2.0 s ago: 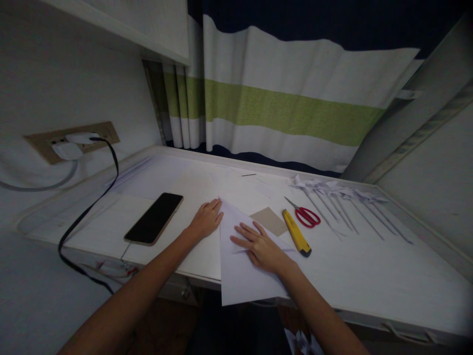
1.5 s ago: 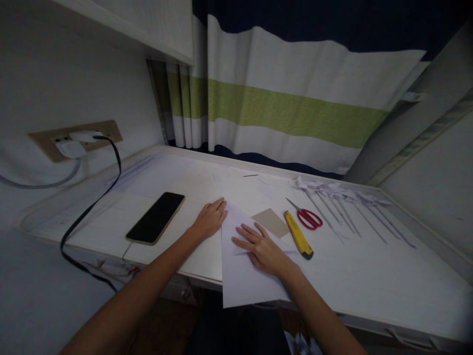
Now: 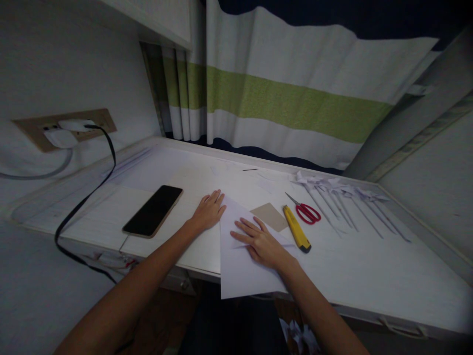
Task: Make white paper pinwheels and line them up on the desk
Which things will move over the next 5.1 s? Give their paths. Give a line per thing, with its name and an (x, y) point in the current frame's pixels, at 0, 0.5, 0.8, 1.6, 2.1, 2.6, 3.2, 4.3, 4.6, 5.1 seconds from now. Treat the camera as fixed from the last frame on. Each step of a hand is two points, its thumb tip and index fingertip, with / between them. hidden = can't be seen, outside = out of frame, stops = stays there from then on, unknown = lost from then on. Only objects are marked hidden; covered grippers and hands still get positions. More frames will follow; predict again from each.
left hand: (225, 207)/(224, 196) (230, 212)/(224, 196) (230, 212)/(224, 196) (229, 211)/(226, 197) (228, 210)/(226, 196) (230, 210)/(227, 196) (229, 210)/(225, 196) (242, 210)/(238, 198) (226, 193)/(225, 185) (222, 190)/(222, 192)
right hand: (250, 246)/(232, 234) (248, 247)/(232, 235) (248, 247)/(232, 234) (230, 219)/(230, 203) (227, 213)/(234, 200) (258, 231)/(270, 216) (258, 236)/(273, 220) unknown

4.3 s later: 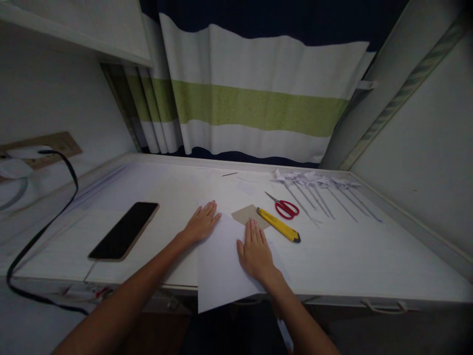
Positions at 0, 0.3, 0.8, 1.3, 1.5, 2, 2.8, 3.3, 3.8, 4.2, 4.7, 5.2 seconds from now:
white paper sheet: (227, 261) (226, 260) (228, 261) (232, 242) (227, 244) (227, 245) (221, 249) (222, 254) (220, 251) (220, 255) (221, 252) (222, 249)
left hand: (220, 217)/(217, 206) (203, 202)/(204, 194) (198, 200)/(199, 201) (205, 176)/(205, 179) (211, 181)/(213, 182) (216, 205)/(222, 204) (196, 214)/(194, 203) (222, 221)/(222, 209) (201, 196)/(199, 190) (222, 209)/(224, 199) (209, 203)/(204, 193) (182, 195)/(185, 190)

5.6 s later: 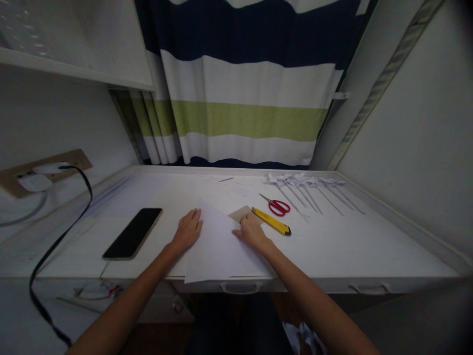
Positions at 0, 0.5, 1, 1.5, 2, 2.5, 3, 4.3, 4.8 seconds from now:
white paper sheet: (219, 247) (231, 223) (235, 206) (234, 207) (234, 200) (236, 199) (226, 208) (215, 237) (215, 232)
left hand: (201, 222)/(202, 212) (208, 204)/(210, 198) (224, 198)/(226, 198) (220, 205)/(222, 199) (217, 195)/(214, 185) (216, 194)/(217, 190) (196, 202)/(201, 193) (188, 256)/(204, 249) (191, 252)/(206, 245)
right hand: (235, 231)/(239, 225) (249, 208)/(251, 208) (254, 197)/(255, 198) (255, 194)/(253, 201) (260, 195)/(254, 192) (261, 196)/(255, 189) (263, 203)/(250, 194) (257, 247)/(241, 229) (252, 245)/(236, 233)

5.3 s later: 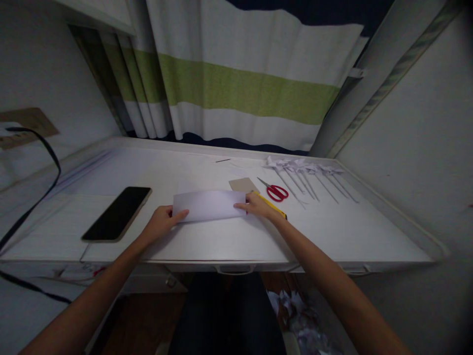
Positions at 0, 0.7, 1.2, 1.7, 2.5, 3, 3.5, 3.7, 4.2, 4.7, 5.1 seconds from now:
white paper sheet: (208, 206) (202, 209) (205, 220) (209, 225) (211, 219) (204, 223) (204, 223) (202, 224) (191, 228) (189, 230) (184, 231)
left hand: (188, 212)/(184, 220) (181, 216)/(172, 225) (236, 222)/(241, 216) (219, 208)/(223, 204) (213, 202)/(211, 200) (198, 201)/(204, 198) (199, 200)/(204, 193) (199, 199)/(204, 192) (198, 203)/(204, 198) (194, 198)/(200, 193) (173, 184)/(182, 176)
right hand: (237, 206)/(245, 211) (237, 193)/(238, 192) (217, 222)/(229, 193) (243, 211)/(239, 194) (246, 181)/(225, 190) (221, 191)/(215, 188) (220, 191)/(216, 185) (218, 192)/(209, 188) (204, 210)/(200, 196) (197, 216)/(195, 200) (194, 220)/(195, 203)

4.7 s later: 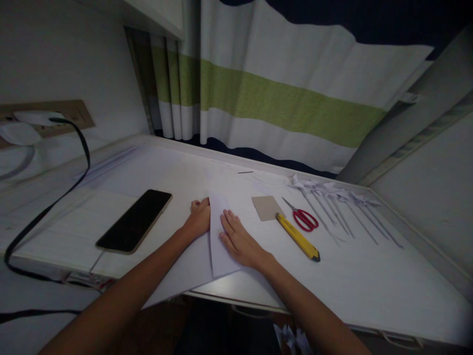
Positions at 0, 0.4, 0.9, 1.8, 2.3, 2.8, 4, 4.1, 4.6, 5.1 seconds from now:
left hand: (216, 213)/(223, 207) (198, 195)/(208, 187) (221, 213)/(227, 206) (225, 215)/(231, 209) (224, 216)/(230, 207) (238, 230)/(238, 218) (231, 211)/(235, 201) (231, 208)/(235, 198) (228, 214)/(231, 198) (224, 222)/(228, 208)
right hand: (221, 238)/(219, 216) (217, 242)/(218, 220) (214, 247)/(214, 223) (228, 240)/(220, 226) (225, 247)/(219, 226) (224, 250)/(221, 232) (222, 266)/(223, 231) (230, 294)/(228, 244) (255, 292)/(236, 261) (232, 223)/(226, 207)

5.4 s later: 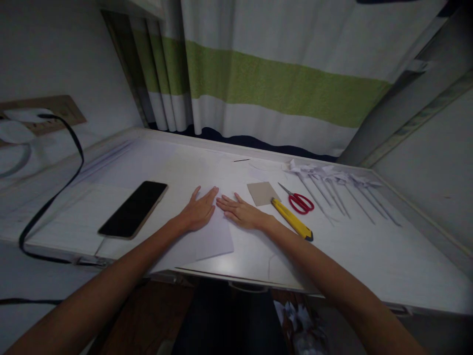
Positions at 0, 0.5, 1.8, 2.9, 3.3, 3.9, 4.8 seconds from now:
white paper sheet: (202, 235) (203, 237) (229, 231) stops
left hand: (215, 207)/(219, 191) (215, 207)/(220, 192) (244, 234)/(250, 220) (236, 209)/(238, 201) stops
right hand: (226, 217)/(216, 204) (250, 274)/(228, 261) unknown

